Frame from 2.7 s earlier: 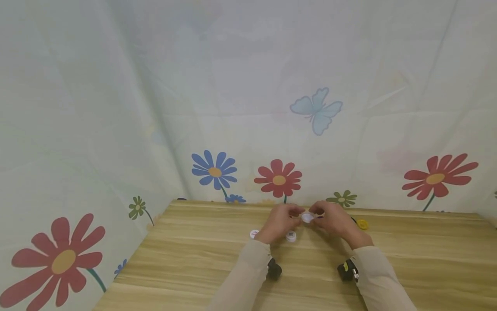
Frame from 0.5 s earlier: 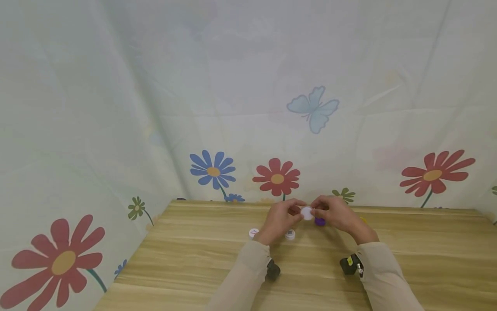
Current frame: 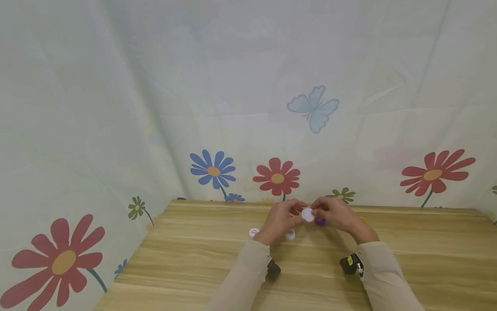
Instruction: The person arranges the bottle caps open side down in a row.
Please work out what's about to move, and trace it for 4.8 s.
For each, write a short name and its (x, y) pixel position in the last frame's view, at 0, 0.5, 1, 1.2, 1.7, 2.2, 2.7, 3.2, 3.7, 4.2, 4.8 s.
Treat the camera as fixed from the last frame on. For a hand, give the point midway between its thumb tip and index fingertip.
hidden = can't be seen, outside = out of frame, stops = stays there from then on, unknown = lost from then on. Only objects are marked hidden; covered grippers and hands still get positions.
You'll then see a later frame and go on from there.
plain white bottle cap: (308, 214) (308, 215) (306, 214) (306, 214) (308, 215) (307, 219) (306, 223) (306, 228) (305, 230) (306, 232) (308, 233)
left hand: (300, 211) (302, 213) (301, 213) (301, 213) (302, 215) (302, 218) (300, 224) (299, 227) (299, 230) (299, 231) (301, 219)
right hand: (305, 210) (305, 211) (303, 213) (304, 214) (304, 216) (303, 220) (303, 225) (302, 229) (302, 231) (303, 232) (309, 224)

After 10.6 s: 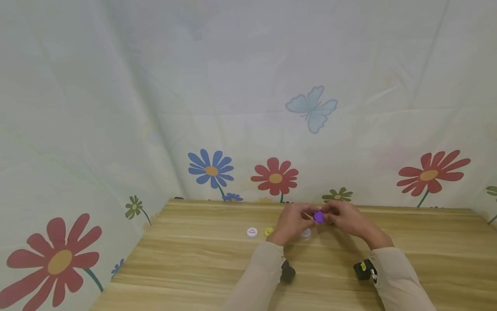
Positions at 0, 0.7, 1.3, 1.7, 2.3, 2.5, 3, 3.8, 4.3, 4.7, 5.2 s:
purple bottle cap: (318, 217) (319, 217) (319, 220) (319, 224) (320, 228) (320, 228) (321, 230) stops
left hand: (312, 215) (313, 217) (312, 218) (312, 223) (313, 227) (314, 228) (313, 228) (314, 230) (316, 229) (317, 221) (319, 212)
right hand: (315, 214) (315, 218) (314, 221) (315, 225) (316, 228) (316, 230) (316, 230) (317, 232) (318, 232) (318, 224) (326, 212)

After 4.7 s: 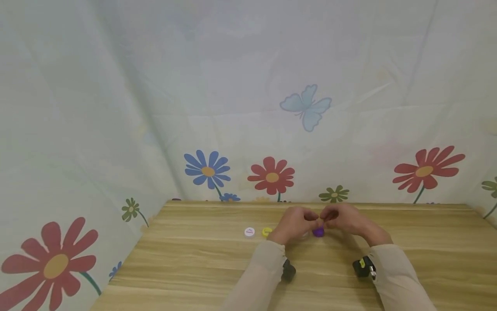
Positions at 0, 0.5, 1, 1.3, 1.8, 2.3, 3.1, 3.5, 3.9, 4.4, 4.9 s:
left hand: (314, 219) (316, 211) (318, 210) stops
right hand: (315, 222) (323, 210) (324, 211) (324, 212) (323, 214) (322, 217) (322, 212) stops

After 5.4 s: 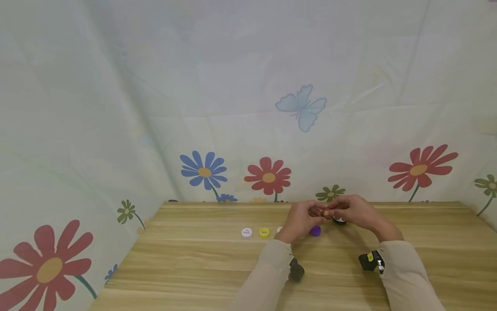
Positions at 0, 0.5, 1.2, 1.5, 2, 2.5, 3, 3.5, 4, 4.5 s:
dark red bottle cap: (327, 213) (327, 216) (328, 221) (327, 223) (328, 226) (329, 228) stops
left hand: (321, 213) (320, 216) (320, 221) (320, 223) (321, 225) (321, 226) (321, 226) (326, 214) (331, 210) (332, 213)
right hand: (321, 210) (321, 216) (323, 222) (324, 224) (323, 226) (324, 228) (324, 227) (327, 215) (335, 212) (335, 217)

